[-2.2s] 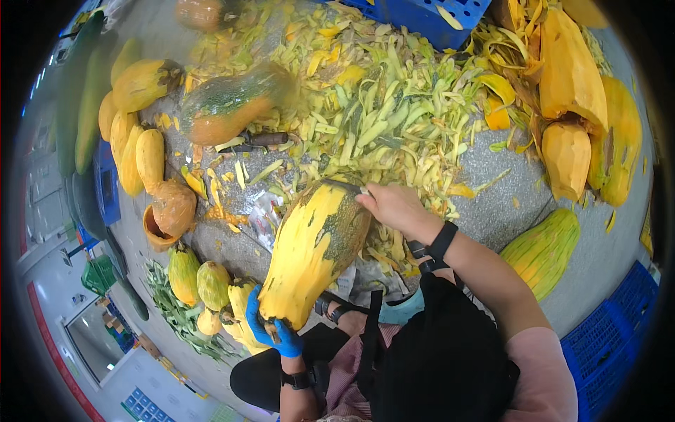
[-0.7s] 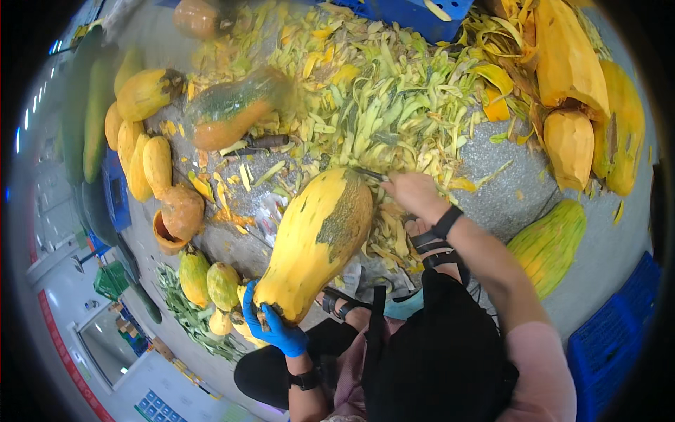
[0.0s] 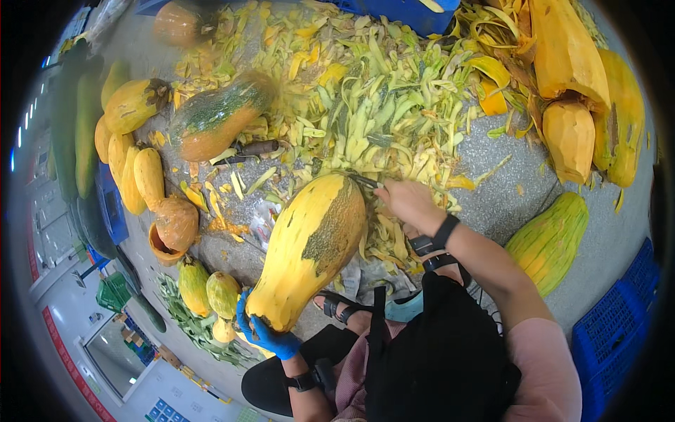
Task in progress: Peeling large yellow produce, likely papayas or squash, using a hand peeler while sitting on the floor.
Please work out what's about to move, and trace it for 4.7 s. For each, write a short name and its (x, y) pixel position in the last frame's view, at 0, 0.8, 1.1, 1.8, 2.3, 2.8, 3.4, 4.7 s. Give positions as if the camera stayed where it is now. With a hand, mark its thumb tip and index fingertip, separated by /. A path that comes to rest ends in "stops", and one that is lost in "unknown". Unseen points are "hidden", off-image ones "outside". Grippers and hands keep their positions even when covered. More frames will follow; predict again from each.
large yellow squash: (312, 249) (316, 246) (320, 247) (316, 249) (317, 245) (316, 232) stops
metal hand peeler: (365, 181) (323, 238) (358, 171) (367, 179) (369, 116) (325, 214) (365, 151) (344, 153)
left hand: (264, 310)/(253, 294) (288, 296)/(261, 287) (284, 315)/(264, 302) (267, 319)/(263, 302) (270, 307)/(260, 295) (273, 299)/(266, 284) (268, 301)/(263, 284) (271, 297)/(262, 280)
right hand: (378, 188)/(393, 191) (354, 239)/(365, 235) (374, 178)/(384, 179) (380, 184)/(394, 183) (382, 124)/(395, 122) (357, 220)/(370, 212) (378, 163)/(391, 165) (357, 160)/(375, 166)

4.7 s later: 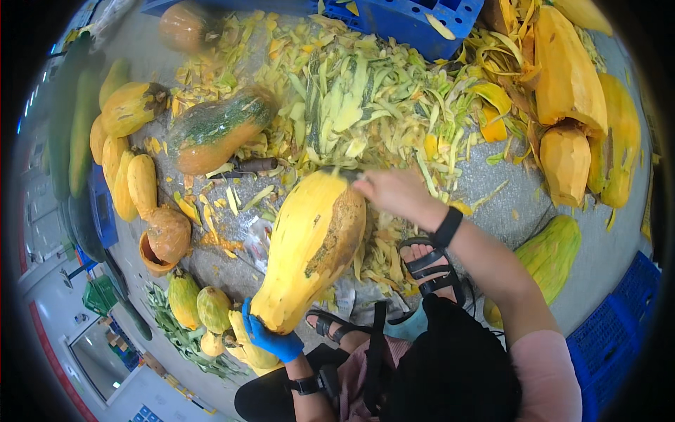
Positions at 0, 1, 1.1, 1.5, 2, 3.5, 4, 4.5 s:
large yellow squash: (313, 248) (336, 249) (331, 249) (323, 246) (329, 248) (341, 246) (341, 243) (337, 253)
metal hand peeler: (346, 174) (371, 205) (370, 193) (367, 179) (367, 204) (359, 158) (377, 148) (363, 222)
left hand: (265, 316)/(255, 298) (343, 338)/(317, 316) (339, 343)/(311, 320) (315, 334)/(291, 320) (327, 345)/(325, 330) (343, 349)/(352, 343) (336, 327)/(281, 281) (317, 342)/(263, 312)
right hand: (358, 181)/(376, 188) (396, 216)/(405, 213) (391, 206)/(404, 205) (387, 197)/(397, 198) (388, 222)/(403, 218) (375, 181)/(382, 167) (385, 164)/(389, 166) (395, 240)/(402, 235)

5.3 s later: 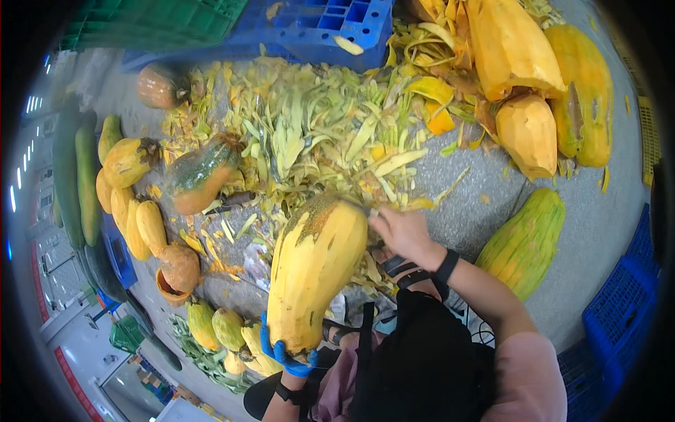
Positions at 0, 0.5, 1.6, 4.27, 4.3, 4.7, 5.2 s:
large yellow squash: hidden hidden (338, 267) (330, 256) (327, 259) (309, 250) (308, 253)
metal hand peeler: (356, 205) (331, 257) (368, 191) (388, 191) (386, 192) (377, 191) (356, 193)
right hand: (373, 219)/(385, 218) (361, 250)/(376, 248) (384, 198)/(397, 194) (397, 197)/(407, 201) (400, 197)/(411, 202) (387, 195)/(397, 195) (371, 206)/(383, 206)

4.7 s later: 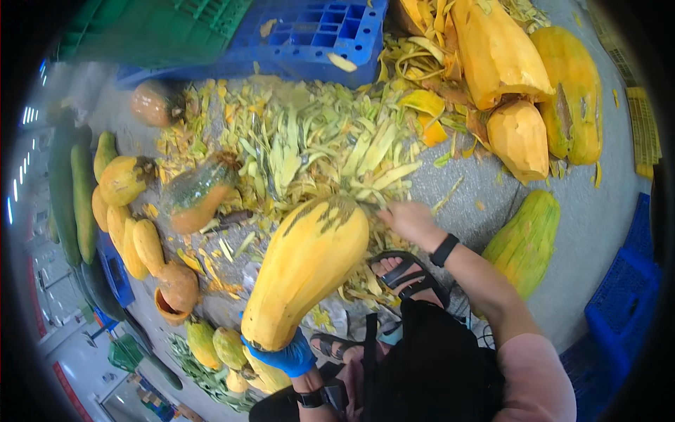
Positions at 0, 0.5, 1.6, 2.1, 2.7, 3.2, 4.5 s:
metal hand peeler: (369, 207) (349, 210) (336, 226) (341, 228) (361, 216) (370, 210) (332, 270)
right hand: (379, 211)/(389, 209) (364, 223)/(376, 222) (356, 243)/(365, 235) (358, 241)/(368, 239) (364, 222)/(373, 222) (379, 215)/(391, 216) (360, 267)/(377, 262)

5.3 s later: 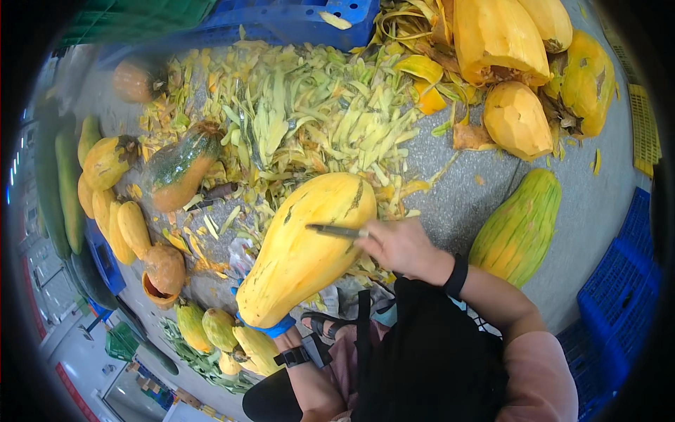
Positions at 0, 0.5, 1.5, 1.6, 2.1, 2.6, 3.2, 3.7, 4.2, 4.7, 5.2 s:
large yellow squash: (306, 248) (310, 243) (317, 242) (317, 241) (296, 243) (316, 242) (321, 248) (319, 256) (309, 251) (318, 232) (304, 224)
metal hand peeler: (336, 231) (371, 187) (381, 193) (373, 175) (357, 182) (343, 243) (368, 180) (343, 193) (355, 180) (343, 170) (311, 202)
left hand: (239, 302)/(245, 280) (247, 294)/(255, 273) (253, 280)/(262, 265) (250, 280)/(259, 264) (234, 286)/(244, 264) (267, 295)/(270, 279) (264, 296)/(270, 282) (262, 297)/(270, 285) (240, 305)/(242, 286) (248, 264)/(257, 257) (316, 253)/(262, 235)
right hand: (363, 239)/(376, 234) (386, 196)/(396, 197) (390, 195)/(397, 198) (386, 184)/(390, 194) (354, 172)/(372, 193) (369, 248)/(382, 242) (379, 183)/(392, 184) (365, 196)/(374, 193) (367, 191)/(371, 200) (358, 186)/(371, 181) (338, 208)/(353, 200)

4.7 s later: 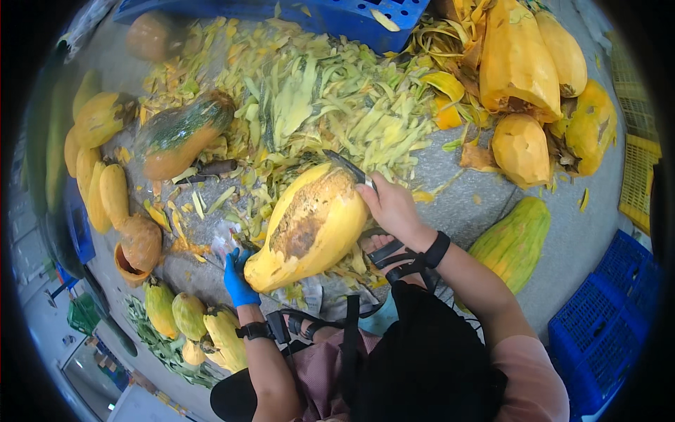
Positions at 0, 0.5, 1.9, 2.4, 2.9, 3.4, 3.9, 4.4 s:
large yellow squash: (310, 227) (297, 216) (314, 210) (328, 209) (328, 215) (329, 219) (329, 228) (298, 215)
metal hand peeler: (349, 168) (315, 194) (303, 206) (359, 118) (312, 192) (340, 126) (364, 150) (362, 201)
left hand: (229, 251)/(239, 245) (306, 248)/(250, 222) (347, 241)/(285, 223) (354, 238)/(298, 225) (348, 246)/(297, 231) (346, 242)/(296, 227) (311, 246)/(300, 221) (343, 253)/(278, 246)
right hand: (363, 186)/(374, 183) (342, 204)/(359, 197) (321, 195)/(337, 183) (364, 120)/(382, 112) (329, 192)/(350, 179) (345, 130)/(364, 119) (378, 157)/(392, 158) (378, 210)/(386, 203)

